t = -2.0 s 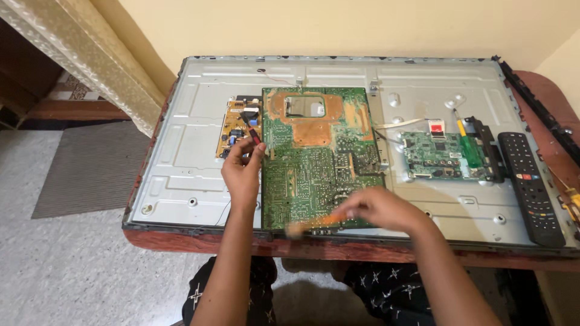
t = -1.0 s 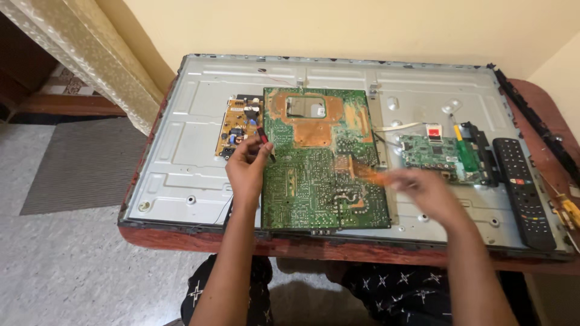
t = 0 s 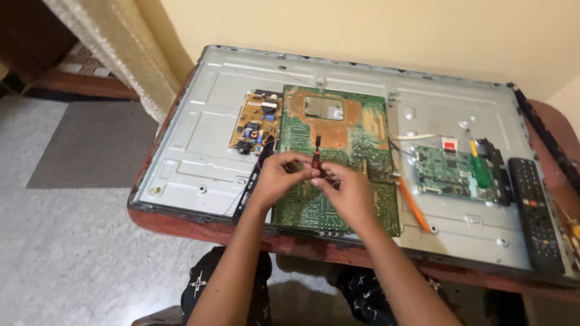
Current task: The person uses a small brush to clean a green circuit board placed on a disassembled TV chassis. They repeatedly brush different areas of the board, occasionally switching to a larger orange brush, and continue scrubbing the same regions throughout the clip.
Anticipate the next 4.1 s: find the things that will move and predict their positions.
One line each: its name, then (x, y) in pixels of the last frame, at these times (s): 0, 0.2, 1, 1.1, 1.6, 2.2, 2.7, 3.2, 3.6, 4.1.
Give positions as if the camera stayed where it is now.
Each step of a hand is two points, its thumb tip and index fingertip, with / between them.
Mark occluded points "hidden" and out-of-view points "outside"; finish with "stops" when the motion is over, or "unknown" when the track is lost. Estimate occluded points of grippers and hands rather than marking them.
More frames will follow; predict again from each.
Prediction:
small red-handled screwdriver: (316, 161) (314, 165) (309, 170) (308, 173) (310, 178) (314, 179) (314, 181) (312, 172) (311, 174) (314, 178)
left hand: (314, 173)/(312, 163) (312, 177)/(310, 164) (292, 174)/(278, 152) stops
right hand: (315, 183)/(318, 166) (310, 183)/(310, 169) (302, 181)/(305, 177) (302, 183)/(305, 179) (306, 187)/(305, 182) (306, 186)/(307, 182) (307, 187)/(307, 184) (305, 183)/(308, 180) (304, 181)/(307, 178) (306, 186)/(309, 182)

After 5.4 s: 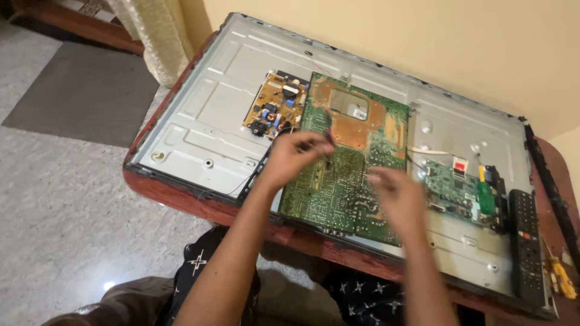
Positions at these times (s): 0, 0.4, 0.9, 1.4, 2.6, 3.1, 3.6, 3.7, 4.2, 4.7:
orange toothbrush: hidden (407, 210) (379, 168) (380, 179) (369, 197) (434, 178) (417, 204) (418, 204) stops
small red-handled screwdriver: (329, 139) (296, 110) (301, 114) (298, 118) (304, 120) (312, 124) (327, 139) (330, 140) (339, 155) (341, 162)
large green circuit board: (349, 156) (348, 157) (359, 158) (361, 160) (356, 160) stops
left hand: (328, 152)/(329, 146) (301, 120)/(301, 116) (307, 122)/(304, 117) (305, 127)/(300, 121) (310, 130)/(306, 123) (317, 135)/(313, 128) (328, 148)/(326, 138) (329, 151)/(327, 139) (330, 162)/(333, 149) (309, 151)/(307, 135)
right hand: (371, 182)/(375, 174) (405, 227)/(412, 214) (385, 187)/(375, 172) (386, 195)/(380, 186) (380, 206)/(372, 201) (442, 198)/(440, 190) (417, 208)/(420, 198) (406, 186)/(411, 175) (330, 163)/(332, 152) (332, 170)/(335, 158)

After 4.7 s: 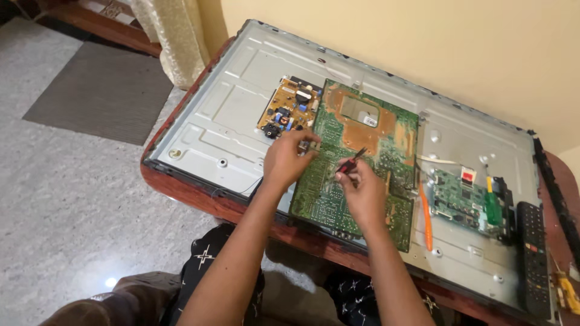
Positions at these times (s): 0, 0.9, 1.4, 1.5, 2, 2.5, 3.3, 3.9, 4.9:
small red-handled screwdriver: (347, 167) (339, 176) (340, 177) (341, 174) (335, 179) (337, 169) (338, 173) (339, 180) (338, 181)
left hand: (317, 155)/(315, 140) (315, 170)/(306, 146) stops
right hand: (338, 175)/(342, 163) (331, 182)/(338, 175) (332, 183)/(338, 176) (334, 180)/(341, 175) (329, 184)/(334, 176) (330, 174)/(335, 168) (331, 182)/(336, 175) stops

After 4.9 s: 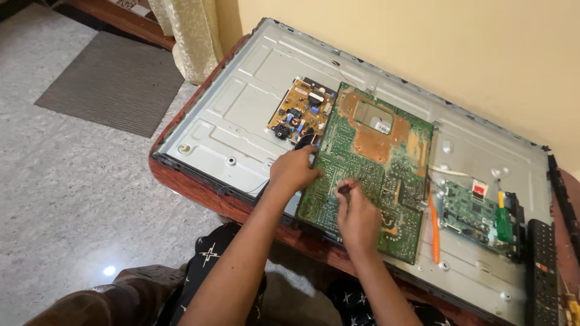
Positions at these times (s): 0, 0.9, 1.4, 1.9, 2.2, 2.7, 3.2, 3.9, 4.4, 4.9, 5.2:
small red-handled screwdriver: (346, 187) (351, 182) (345, 188) (345, 191) (344, 190) (345, 178) (352, 181) (351, 184) (354, 174) (350, 181) (354, 175)
right hand: (339, 190)/(343, 183) (343, 188)/(346, 183) (342, 190)/(344, 182) (339, 191)/(343, 184) (338, 191)/(343, 183) (339, 183)/(343, 176) (343, 186)/(349, 180) (344, 187)/(348, 179) (348, 179)/(351, 172) (346, 185)/(350, 176) (348, 180)/(352, 174)

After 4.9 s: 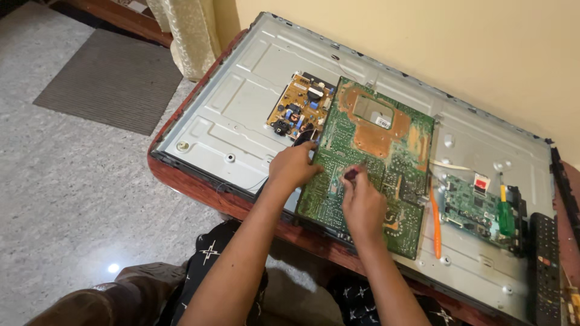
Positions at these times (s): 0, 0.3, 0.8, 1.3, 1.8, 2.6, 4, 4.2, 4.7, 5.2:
orange toothbrush: (436, 218) (436, 218) (436, 218) (436, 218) (436, 218) (436, 218) (411, 172) (393, 169) (364, 226) (363, 226)
small red-handled screwdriver: (352, 174) (355, 168) (351, 171) (345, 176) (368, 172) (329, 123) (309, 118) stops
left hand: (322, 171)/(315, 148) (324, 172)/(316, 150) (324, 170)/(316, 148) (322, 170)/(314, 147) (368, 184)/(378, 167) (338, 130)/(338, 123) (319, 123)/(318, 117) stops
right hand: (347, 178)/(352, 169) (349, 174)/(353, 167) (346, 176)/(349, 168) (340, 183)/(347, 171) (360, 193)/(367, 185) (436, 223)/(447, 214) (409, 189)/(414, 169) (392, 183)/(395, 164) (375, 224)/(366, 217) (378, 228)/(368, 219)

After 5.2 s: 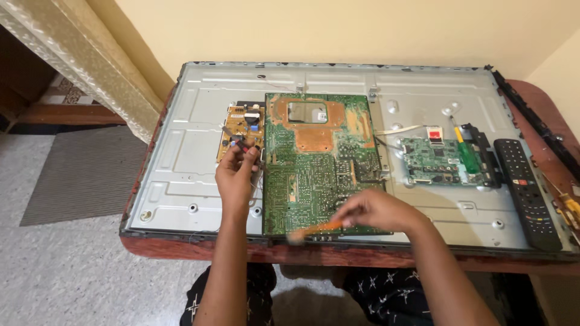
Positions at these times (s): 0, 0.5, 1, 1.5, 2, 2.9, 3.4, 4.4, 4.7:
orange toothbrush: (328, 225) (330, 225) (349, 199) (404, 189) stops
small red-handled screwdriver: (243, 147) (245, 147) (249, 148) (271, 154) (295, 168) (297, 164) (303, 162) (305, 169) (303, 169)
left hand: (253, 150)/(252, 143) (255, 150)/(253, 145) (258, 151)/(256, 147) (279, 161)/(271, 150) (299, 177)/(293, 171) (278, 189)/(267, 170) stops
right hand: (342, 221)/(332, 216) (341, 223)/(333, 219) (363, 204)/(353, 200) (401, 194)/(407, 183) (299, 183)/(302, 169) (291, 174)/(292, 168) (295, 172)/(298, 167) (299, 179)/(302, 174) (297, 178)/(298, 173)

